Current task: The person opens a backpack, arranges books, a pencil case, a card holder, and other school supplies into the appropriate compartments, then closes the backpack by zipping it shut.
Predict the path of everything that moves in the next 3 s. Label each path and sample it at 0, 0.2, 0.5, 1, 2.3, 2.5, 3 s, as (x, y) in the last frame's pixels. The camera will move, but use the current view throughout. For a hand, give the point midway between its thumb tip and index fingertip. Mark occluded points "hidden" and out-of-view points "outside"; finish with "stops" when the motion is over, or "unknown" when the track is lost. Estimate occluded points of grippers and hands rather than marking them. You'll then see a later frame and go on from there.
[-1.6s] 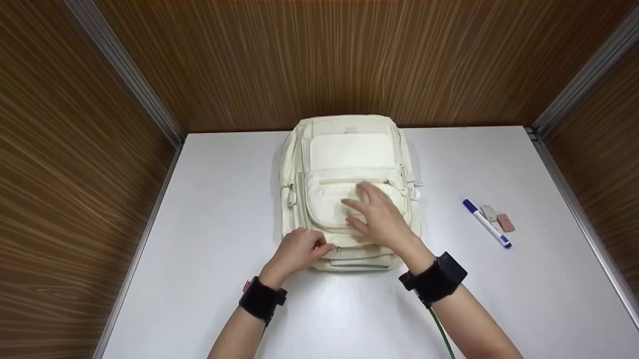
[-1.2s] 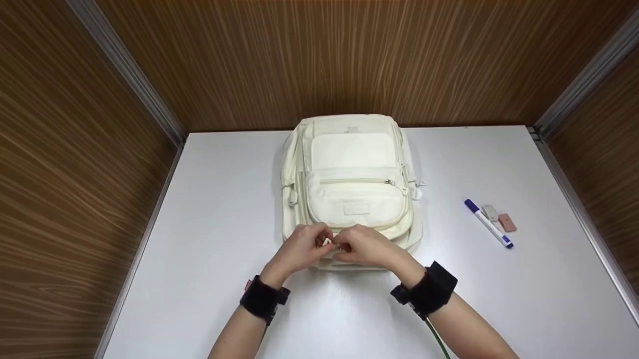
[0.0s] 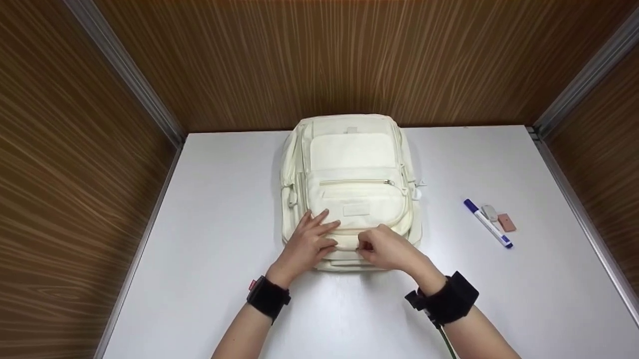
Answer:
left hand: (342, 245) (342, 245) (342, 245) (344, 244) (366, 243) stops
right hand: (367, 251) (377, 250) (391, 247) (403, 243) (421, 229) (423, 220) (422, 203)

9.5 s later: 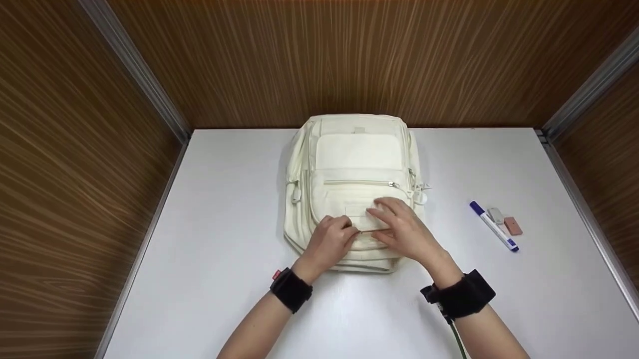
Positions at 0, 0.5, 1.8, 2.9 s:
left hand: (363, 231) (358, 231) (318, 221) (311, 185)

